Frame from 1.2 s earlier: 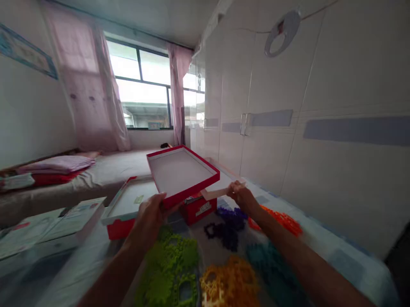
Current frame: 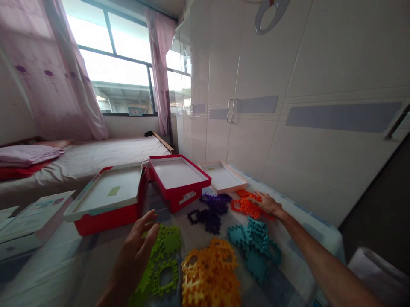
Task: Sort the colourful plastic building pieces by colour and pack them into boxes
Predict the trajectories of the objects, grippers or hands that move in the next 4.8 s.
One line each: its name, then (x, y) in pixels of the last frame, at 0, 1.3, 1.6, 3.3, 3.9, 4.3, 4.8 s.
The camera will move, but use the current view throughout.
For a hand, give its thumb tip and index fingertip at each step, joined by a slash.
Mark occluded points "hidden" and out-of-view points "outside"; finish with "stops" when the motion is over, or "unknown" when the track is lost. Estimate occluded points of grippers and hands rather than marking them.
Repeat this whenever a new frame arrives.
bunch of orange building pieces: (249, 203) (223, 181) stops
small bunch of orange building pieces: hidden (241, 197) (240, 194) hidden (243, 197) (228, 178) (228, 178)
left hand: (157, 225)/(156, 212) (165, 259)/(174, 242) (167, 259)/(176, 243) (165, 257)/(176, 245) stops

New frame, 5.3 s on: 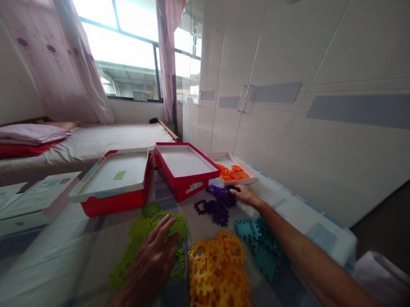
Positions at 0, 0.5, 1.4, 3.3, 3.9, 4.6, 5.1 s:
flat red lid with white flower design: (184, 162) (184, 162) (184, 162) (230, 162) (230, 160) (236, 157) (229, 160)
right hand: (231, 190)/(232, 191) (256, 197)/(249, 192) (247, 168)/(247, 162) (244, 168)/(252, 170) (220, 178)/(224, 167) (230, 175)/(228, 164) (226, 172)/(226, 163)

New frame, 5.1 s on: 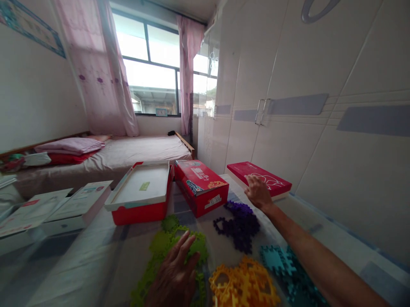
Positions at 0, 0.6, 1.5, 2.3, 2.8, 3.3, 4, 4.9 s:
red printed box with hinged lid: (201, 186) (201, 186) (209, 186) (224, 182) (234, 183) stops
bunch of purple building pieces: (242, 215) (242, 215) (242, 215) (242, 215) (242, 215) (239, 226) (244, 212) (238, 221)
right hand: (245, 187)/(244, 177) (226, 200)/(227, 191) (245, 151)/(243, 158) (248, 173)/(249, 176) (262, 177)/(262, 180) (230, 228)/(238, 212) (238, 207)/(238, 203) (235, 222)/(242, 211)

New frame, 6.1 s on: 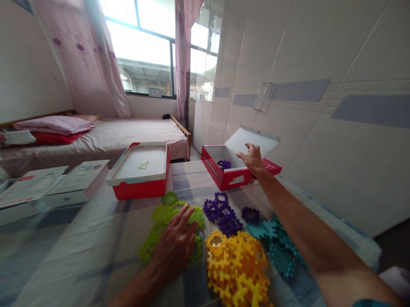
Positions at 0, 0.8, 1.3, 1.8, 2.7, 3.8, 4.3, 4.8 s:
bunch of purple building pieces: (229, 222) (227, 221) (225, 214) (235, 165) (224, 165) stops
small bunch of purple building pieces: (213, 208) (213, 208) (213, 208) (213, 208) (215, 206) (213, 199) (229, 164) (229, 164)
left hand: (189, 233)/(199, 225) (190, 234)/(199, 226) (190, 234)/(199, 226) (190, 233)/(199, 226) (191, 235)/(199, 226) (203, 249)/(215, 245) (195, 245)/(210, 240) (197, 240)/(207, 238)
right hand: (237, 153)/(242, 146) (227, 221)/(228, 215) (224, 221)/(223, 208) (232, 163)/(234, 158) (218, 205)/(220, 196) (215, 207)/(213, 191) (246, 152)/(259, 145) (255, 151)/(258, 148)

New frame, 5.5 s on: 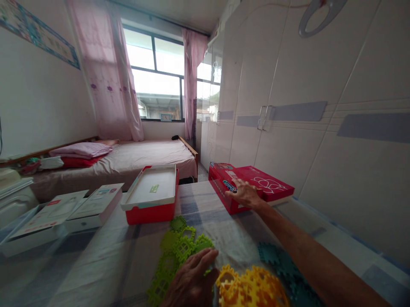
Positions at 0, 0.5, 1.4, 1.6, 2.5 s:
white-lined shoebox lid with green sticker: (152, 187) (152, 187) (154, 186) (179, 166) (241, 182)
plain red shoebox base: (151, 211) (151, 211) (151, 211) (151, 211) (157, 196)
left hand: (208, 274)/(217, 273) (206, 278)/(218, 275) (165, 230)/(167, 222) (158, 227)/(156, 217) (138, 203)/(134, 209)
right hand: (228, 190)/(233, 180) (229, 193)/(226, 185) (169, 189)/(171, 190) (202, 176)/(200, 181) (265, 195)/(264, 193)

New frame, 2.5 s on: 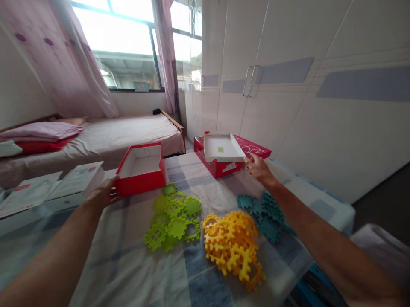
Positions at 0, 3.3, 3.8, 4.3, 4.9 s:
plain red shoebox base: (141, 169) hidden hidden (293, 185) (310, 191)
left hand: (122, 178)/(120, 183) (208, 233)/(215, 223) (209, 233)/(214, 223) (209, 233)/(215, 223) (216, 241)/(217, 223)

